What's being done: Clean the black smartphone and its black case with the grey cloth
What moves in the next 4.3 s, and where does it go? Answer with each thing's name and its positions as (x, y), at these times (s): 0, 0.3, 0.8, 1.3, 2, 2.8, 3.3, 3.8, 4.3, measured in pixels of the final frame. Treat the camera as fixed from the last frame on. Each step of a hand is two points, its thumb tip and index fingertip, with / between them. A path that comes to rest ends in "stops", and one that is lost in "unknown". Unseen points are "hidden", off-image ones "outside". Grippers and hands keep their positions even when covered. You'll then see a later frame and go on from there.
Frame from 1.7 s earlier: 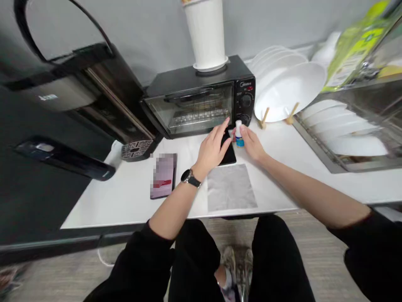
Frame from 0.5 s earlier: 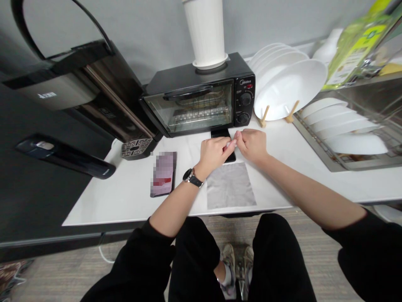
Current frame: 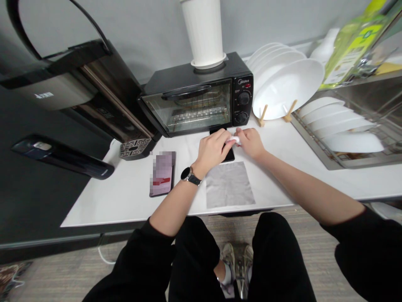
small white spray bottle with blue label: (236, 139) (239, 137) (245, 142) (243, 150) (241, 164) (238, 135) (239, 136) (245, 137) (240, 127)
clear plastic bottle cap: (229, 140) (225, 136) (215, 132) (213, 131) (213, 133) (226, 133) (234, 132) (244, 132) (236, 123)
left hand: (235, 139)/(228, 143) (228, 137)/(226, 134) (221, 130)/(219, 130) (219, 130)/(217, 131) (220, 130)/(218, 132) (227, 137)/(226, 134) (229, 140)/(231, 136) (239, 150)/(233, 124) (228, 136)/(229, 127)
right hand: (235, 124)/(239, 144) (238, 123)/(240, 144) (253, 115)/(246, 146) (244, 128)/(246, 155) (229, 169)/(247, 168) (225, 136)/(237, 139) (225, 137)/(241, 140) (242, 117)/(240, 140) (229, 128)/(233, 128)

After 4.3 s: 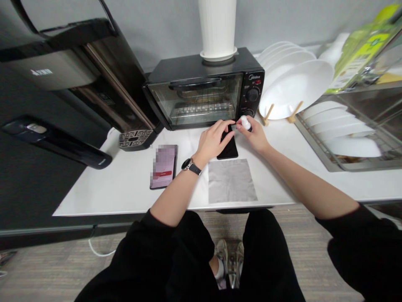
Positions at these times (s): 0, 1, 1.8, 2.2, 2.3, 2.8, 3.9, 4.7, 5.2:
clear plastic bottle cap: (243, 119) (251, 115) stops
grey cleaning cloth: (231, 180) (231, 180) (232, 189) (243, 187) (244, 170) (231, 190) (233, 187) stops
black smartphone: (228, 145) (228, 145) (228, 145) (228, 145) (228, 145) (228, 145) (222, 137) (226, 136) (225, 142)
left hand: (234, 133)/(235, 124) (227, 142)/(230, 138) (215, 210)/(228, 209) (221, 172)/(226, 169) (220, 170)/(228, 166) (223, 208)/(226, 187) (229, 147)/(225, 132) (231, 147)/(224, 128) (226, 132)/(220, 137)
right hand: (235, 124)/(238, 125) (257, 155)/(257, 143) (258, 208)/(240, 205) (269, 163)/(257, 158) (270, 164)/(256, 156) (254, 202)/(242, 189) (225, 140)/(228, 148) (228, 137)/(222, 140) (231, 129)/(221, 127)

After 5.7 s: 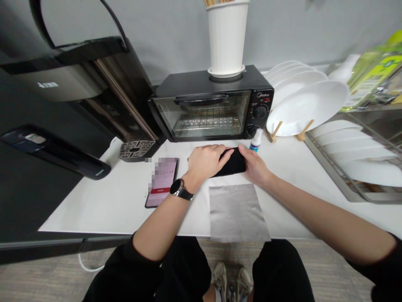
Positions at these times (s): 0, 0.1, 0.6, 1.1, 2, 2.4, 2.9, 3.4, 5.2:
black smartphone: (229, 163) (229, 163) (230, 164) (224, 154) (223, 155) (224, 158) (230, 153) hidden (220, 162)
black translucent phone case: hidden hidden hidden hidden hidden (226, 161) (243, 150) (223, 158) (265, 180)
left hand: (232, 151)/(226, 152) (232, 151)/(226, 152) (234, 153)/(230, 151) (222, 140)/(218, 143) (222, 137)/(220, 149) (223, 137)/(221, 151) (240, 164)/(232, 135) unknown
right hand: (238, 145)/(229, 157) (238, 145)/(228, 156) (239, 146)/(235, 156) (235, 147)/(227, 148) (236, 146)/(228, 148) (236, 147)/(231, 150) (239, 143)/(240, 142) (236, 146)/(239, 144) (239, 152)/(235, 151)

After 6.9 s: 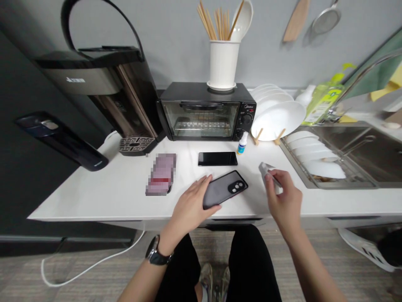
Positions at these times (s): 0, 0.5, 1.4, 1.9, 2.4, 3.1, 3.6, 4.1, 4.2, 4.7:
grey cleaning cloth: (268, 174) (234, 185) (232, 198) (242, 187) (232, 185) (225, 216) (227, 211) (236, 179) (235, 178) (229, 191)
black translucent phone case: (224, 190) (222, 192) (230, 192) (229, 190) (228, 187) (234, 179) (232, 176) (222, 180) (223, 183) (227, 178)
left hand: (219, 206)/(214, 176) (221, 207)/(217, 172) (222, 208)/(217, 174) (221, 206)/(222, 171) (221, 206)/(227, 169) (218, 203)/(223, 179) (221, 202)/(223, 176) (221, 195)/(220, 170) (222, 196)/(221, 171) (225, 198)/(223, 168)
right hand: (266, 176)/(266, 174) (232, 197)/(233, 182) (233, 213)/(230, 198) (238, 206)/(243, 186) (227, 210)/(232, 183) (228, 209)/(218, 196) (231, 215)/(220, 195) (237, 189)/(234, 174) (235, 190)/(234, 173) (228, 211)/(224, 180)

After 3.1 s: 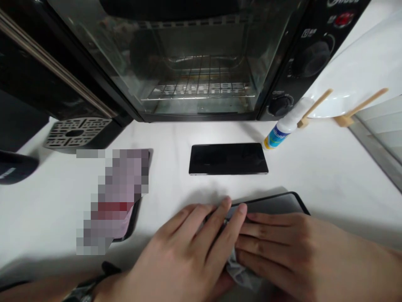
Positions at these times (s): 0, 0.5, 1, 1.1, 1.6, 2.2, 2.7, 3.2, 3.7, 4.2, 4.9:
grey cleaning cloth: (242, 273) (245, 266) (264, 203) (261, 199) (246, 222) (245, 255) (262, 196) (251, 215) (233, 273) (259, 191) (244, 239)
black translucent phone case: (264, 211) (261, 207) (238, 219) (241, 227) (252, 218) (259, 214) (241, 221) (250, 224) (268, 216) (243, 223) (259, 206)
left hand: (229, 264)/(241, 213) (235, 262)/(240, 207) (236, 254)/(235, 196) (239, 257)/(238, 198) (247, 263)/(243, 196) (238, 261)/(240, 201) (240, 254)/(237, 194) (248, 261)/(245, 199) (240, 265)/(247, 205) (242, 254)/(237, 196) (237, 250)/(239, 199)
right hand: outside/(231, 254) outside/(235, 248) (275, 247)/(264, 201) (270, 250)/(262, 196) outside/(241, 213) (267, 299)/(244, 249) (269, 250)/(266, 193) (251, 291)/(248, 205) outside/(232, 263) (257, 261)/(262, 191) (258, 281)/(243, 235)

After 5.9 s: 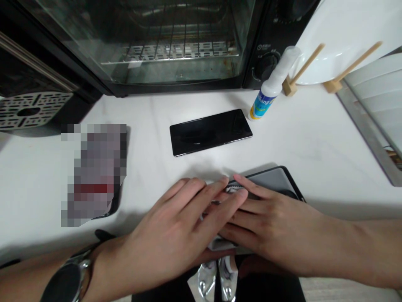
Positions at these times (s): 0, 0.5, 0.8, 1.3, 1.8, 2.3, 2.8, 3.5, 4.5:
grey cleaning cloth: (231, 191) (240, 157) (235, 171) (220, 228) (240, 167) (222, 204) (234, 172) (220, 200) (219, 202)
black translucent phone case: (259, 189) (221, 190) (226, 203) (251, 179) (226, 193) (247, 171) (230, 192) (242, 168) (242, 166)
left hand: (230, 240)/(239, 194) (221, 213)/(219, 167) (230, 235)/(231, 184) (226, 228)/(230, 180) (225, 221)/(227, 175) (220, 215)/(223, 168) (225, 218)/(228, 174) (219, 211)/(218, 170) (218, 209)/(220, 169)
right hand: (232, 263)/(209, 226) (239, 201)/(244, 159) (234, 234)/(239, 169) (235, 274)/(219, 218) (235, 221)/(241, 163) (234, 242)/(223, 201) (234, 242)/(238, 172) (235, 235)/(227, 196) (235, 244)/(224, 197)

